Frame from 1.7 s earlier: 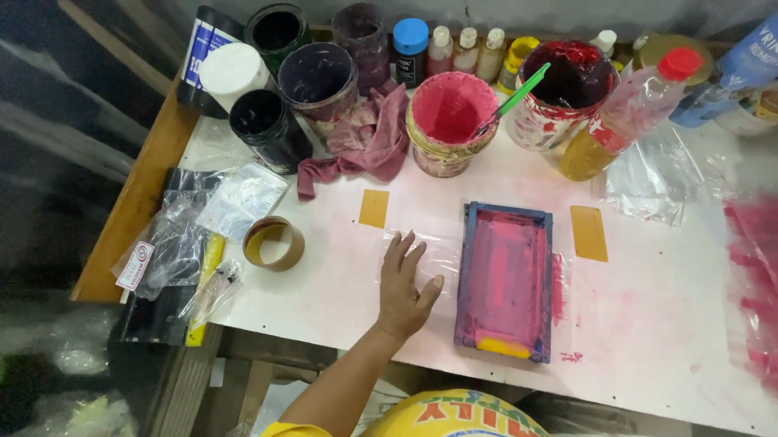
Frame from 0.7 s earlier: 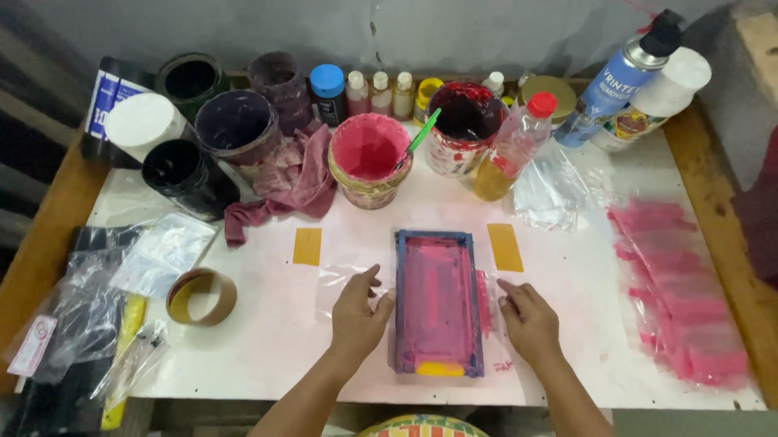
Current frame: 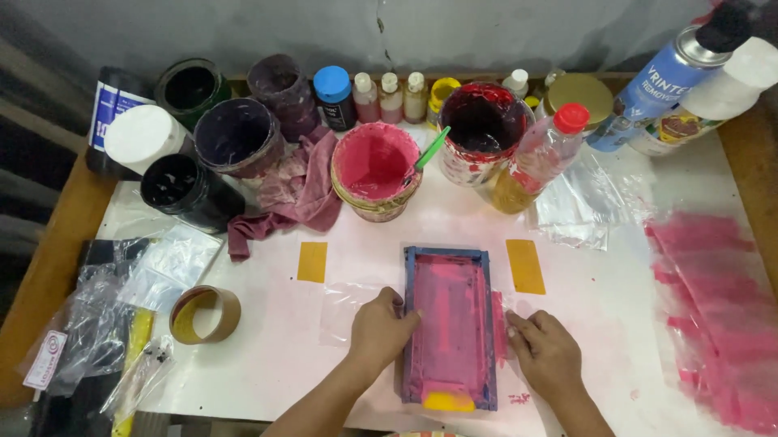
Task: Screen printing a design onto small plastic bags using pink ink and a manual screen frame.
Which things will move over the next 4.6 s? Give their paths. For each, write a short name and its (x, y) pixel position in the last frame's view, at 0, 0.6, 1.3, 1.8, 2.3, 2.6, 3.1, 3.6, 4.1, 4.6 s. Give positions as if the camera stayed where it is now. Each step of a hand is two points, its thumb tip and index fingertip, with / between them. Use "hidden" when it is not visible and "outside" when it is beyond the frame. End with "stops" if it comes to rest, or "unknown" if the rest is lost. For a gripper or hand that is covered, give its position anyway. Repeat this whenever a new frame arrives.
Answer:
blue screen printing frame with pink mesh and yellow squeegee: (449, 328) (449, 328) (382, 328) (391, 326) (391, 323) (390, 321) (388, 322) (392, 319) (395, 321) (400, 321)
left hand: (416, 313)/(402, 311) (408, 311)/(405, 310) (344, 316)/(342, 310) (356, 313)/(356, 315) (358, 310)/(358, 313) (358, 308)/(358, 306) (356, 310)/(352, 317) (360, 309)/(356, 316) stops
right hand: (514, 332)/(511, 314) (512, 331)/(510, 314) (514, 329)/(510, 316) (516, 331)/(513, 314) (521, 331)/(523, 309) stops

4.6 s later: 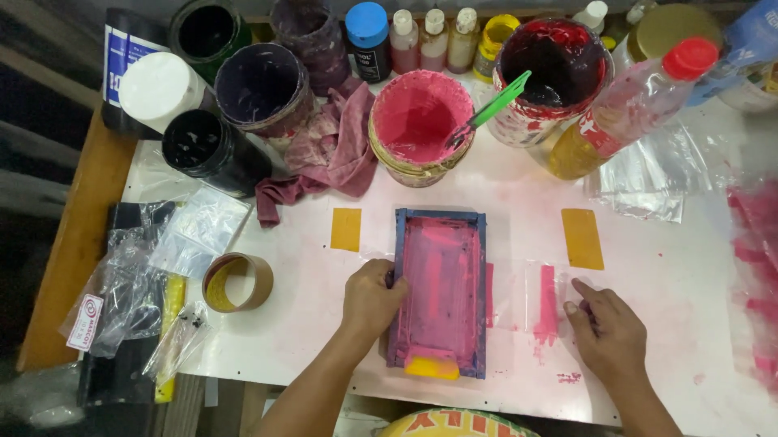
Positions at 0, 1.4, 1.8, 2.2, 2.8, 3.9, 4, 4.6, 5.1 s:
left hand: (401, 279)/(396, 283) (398, 279)/(394, 282) (399, 278)/(393, 286) (398, 280)/(393, 285) (398, 280)/(393, 285) (372, 299)/(367, 282) (373, 299)/(364, 280) (360, 305)/(344, 280) (360, 306)/(343, 280)
right hand: (573, 305)/(578, 282) (572, 306)/(576, 284) (573, 306)/(577, 283) (573, 306)/(576, 283) (573, 305)/(576, 284) (578, 300)/(581, 279) (577, 299)/(580, 278) (587, 314)/(608, 283) (595, 326)/(619, 294)

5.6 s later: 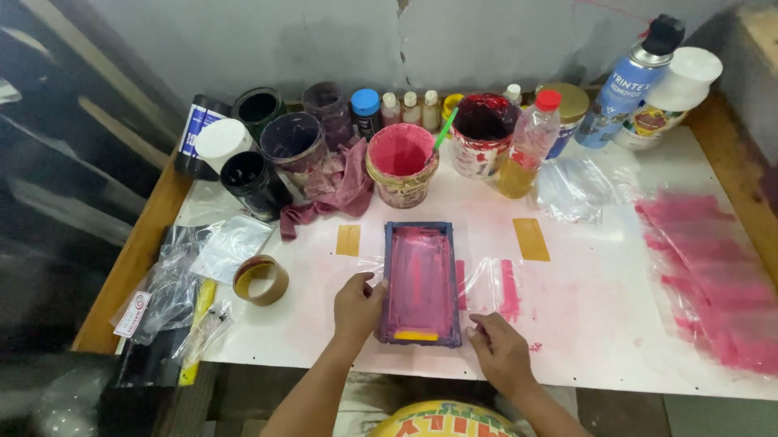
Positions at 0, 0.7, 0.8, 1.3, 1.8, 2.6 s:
left hand: (382, 282)/(373, 276) (387, 287)/(383, 288) (387, 287)/(383, 288) (386, 286)/(383, 290) (385, 285)/(382, 289) (366, 294)/(362, 283)
right hand: (473, 332)/(472, 319) (453, 350)/(460, 328) (455, 349)/(461, 327) (455, 348)/(458, 327) (454, 349)/(457, 328) (465, 344)/(465, 326)

